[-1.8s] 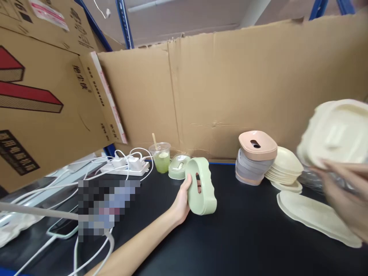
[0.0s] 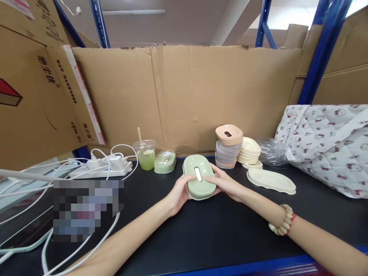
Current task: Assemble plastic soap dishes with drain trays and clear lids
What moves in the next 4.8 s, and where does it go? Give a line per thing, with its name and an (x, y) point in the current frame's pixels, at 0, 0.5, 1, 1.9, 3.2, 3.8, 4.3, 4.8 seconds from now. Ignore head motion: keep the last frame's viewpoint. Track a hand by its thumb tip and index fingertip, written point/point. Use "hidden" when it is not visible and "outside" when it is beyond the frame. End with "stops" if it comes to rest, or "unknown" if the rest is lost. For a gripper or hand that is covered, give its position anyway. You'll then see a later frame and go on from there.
green soap dish: (200, 176) (194, 177) (197, 180) (195, 176) (197, 179) (198, 182) (201, 190) (198, 185)
clear lid with sticker: hidden (270, 144) (273, 147) (237, 126) (203, 180) (200, 184) (201, 189) (200, 183)
left hand: (196, 176)/(199, 172) (185, 172)/(194, 170) (187, 173)/(196, 172) (187, 168)/(196, 167) (204, 182)/(194, 167) (204, 181)/(192, 159) (186, 165)/(192, 168) (183, 166)/(188, 169)
right hand: (199, 178)/(199, 162) (265, 146)/(269, 136) (270, 143)/(277, 141) (236, 140)/(241, 130) (201, 185)/(200, 168) (198, 192)/(196, 168) (201, 171)/(198, 173) (196, 197)/(199, 163)

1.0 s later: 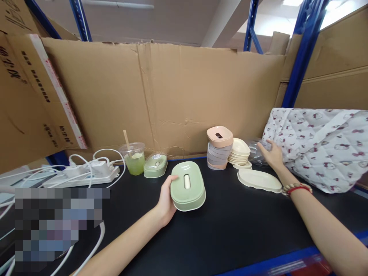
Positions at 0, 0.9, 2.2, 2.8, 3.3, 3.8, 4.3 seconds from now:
green soap dish: (188, 185) (182, 182) (173, 192) (177, 195) (188, 199) (183, 194) (186, 195)
clear lid with sticker: (260, 148) (227, 130) (194, 186) (190, 190) (193, 195) (191, 188) (193, 180)
left hand: (178, 178)/(187, 177) (178, 173)/(187, 171) (195, 189)/(185, 172) (194, 187)/(182, 164) (177, 169)/(183, 172) (174, 171)/(179, 173) (170, 179)/(182, 177)
right hand: (258, 145)/(263, 142) (226, 143)/(231, 134) (192, 192)/(192, 172) (189, 199)/(187, 173) (192, 176)/(189, 177) (187, 204)/(190, 167) (191, 197)/(190, 163)

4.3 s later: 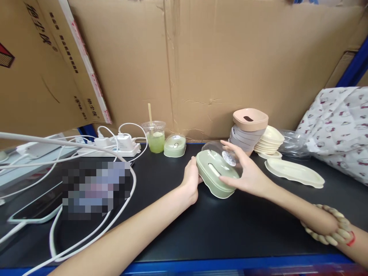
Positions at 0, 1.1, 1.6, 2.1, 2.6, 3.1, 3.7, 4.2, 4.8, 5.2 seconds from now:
green soap dish: (217, 173) (216, 167) (215, 162) (210, 163) (196, 148) (192, 146) stops
clear lid with sticker: (223, 159) (216, 160) (216, 158) (210, 156) (198, 144) (197, 139) stops
cream drain tray: (273, 136) (273, 136) (273, 136) (273, 136) (272, 134) (272, 132) (214, 150) (209, 161) (211, 160) (202, 151)
pink soap dish: (250, 119) (250, 119) (250, 119) (250, 119) (250, 119) (250, 119) (250, 119) (249, 119) (255, 114) (222, 123)
left hand: (193, 158)/(204, 158) (202, 153)/(205, 153) (215, 157)/(212, 154) (208, 152)/(193, 145) (199, 165)/(205, 160) (208, 161)/(212, 157) (210, 150)/(212, 152) (198, 155)/(203, 154) (198, 152)/(204, 153) (190, 140)/(197, 141)
right hand: (218, 177)/(218, 143) (221, 156)/(214, 159) (220, 160)/(215, 152) (221, 159)/(216, 152) (266, 136)/(258, 125) (265, 142)/(261, 139) (237, 159)/(226, 161) (258, 131)/(250, 118) (256, 128)/(250, 127) unknown

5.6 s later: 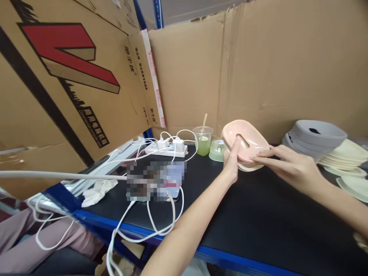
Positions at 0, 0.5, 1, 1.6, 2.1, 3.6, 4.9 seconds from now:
cream drain tray: (246, 156) (249, 148) (251, 152) (252, 158) (268, 176) (277, 162) hidden
pink soap dish: (246, 142) (253, 146) (253, 152) (248, 160) (261, 179) (271, 163) (259, 171)
clear lid with sticker: hidden hidden hidden outside outside (282, 158) (261, 169)
left hand: (235, 139)/(240, 137) (249, 148)/(245, 139) (244, 142)/(247, 142) (239, 147)/(244, 148) (254, 164)/(261, 166) (262, 156)/(258, 152) (248, 152)/(253, 154)
right hand: (269, 161)/(252, 162) (252, 148)/(252, 142) (255, 156)/(252, 149) (275, 149)/(272, 155) outside (284, 182)/(283, 155) (259, 159)/(251, 159)

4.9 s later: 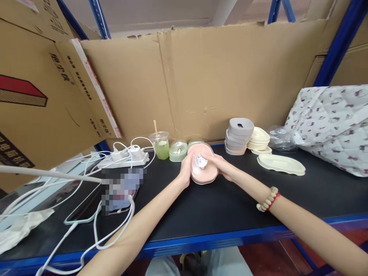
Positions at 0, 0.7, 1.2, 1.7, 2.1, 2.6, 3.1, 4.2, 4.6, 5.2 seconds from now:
pink soap dish: (202, 164) (214, 144) (219, 151) (223, 152) stops
clear lid with sticker: (202, 162) (211, 139) (217, 146) stops
gray soap dish: (241, 126) (241, 126) (241, 126) (241, 126) (241, 126) (242, 126) (240, 127) (240, 126) (242, 123) (225, 122)
left hand: (193, 150)/(199, 150) (194, 150)/(193, 145) (195, 166)/(198, 155) (206, 169)/(210, 161) (207, 171)/(211, 165) (204, 169)/(208, 165) (204, 170)/(209, 165) (205, 170)/(208, 166) (205, 170)/(208, 166) (203, 154)/(202, 153)
right hand: (198, 154)/(197, 155) (216, 144)/(216, 147) (218, 152)/(219, 149) (244, 137)/(241, 131) (245, 134)/(246, 127) (243, 133)/(245, 132) (239, 137)/(244, 128) (240, 136)/(245, 131) (241, 135)/(246, 130) (232, 138)/(233, 134)

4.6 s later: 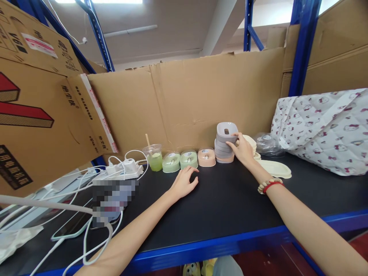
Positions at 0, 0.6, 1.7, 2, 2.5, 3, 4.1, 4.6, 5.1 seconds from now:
gray soap dish: (227, 131) (211, 131) (190, 169) (185, 162) (185, 159) (193, 167) (196, 179) (198, 181) (198, 182)
cream drain tray: (250, 142) (250, 142) (244, 140) (250, 130) (197, 160) (192, 168) (197, 177) stops
clear plastic lid: hidden hidden hidden hidden (262, 140) (262, 140) (267, 141) (270, 139) (282, 138)
left hand: (194, 178)/(198, 174) (190, 162)/(191, 162) (182, 162)/(188, 167) (175, 162)/(183, 162) (179, 160)/(192, 160) (192, 164)/(191, 163) (189, 167)/(195, 168) stops
right hand: (227, 142)/(230, 137) (216, 145)/(217, 141) (247, 148)/(240, 145) (257, 143)/(247, 137) (202, 162)/(195, 164) (192, 165)/(192, 156) (256, 146)/(277, 139) (263, 141)/(270, 137) (284, 138)/(285, 131)

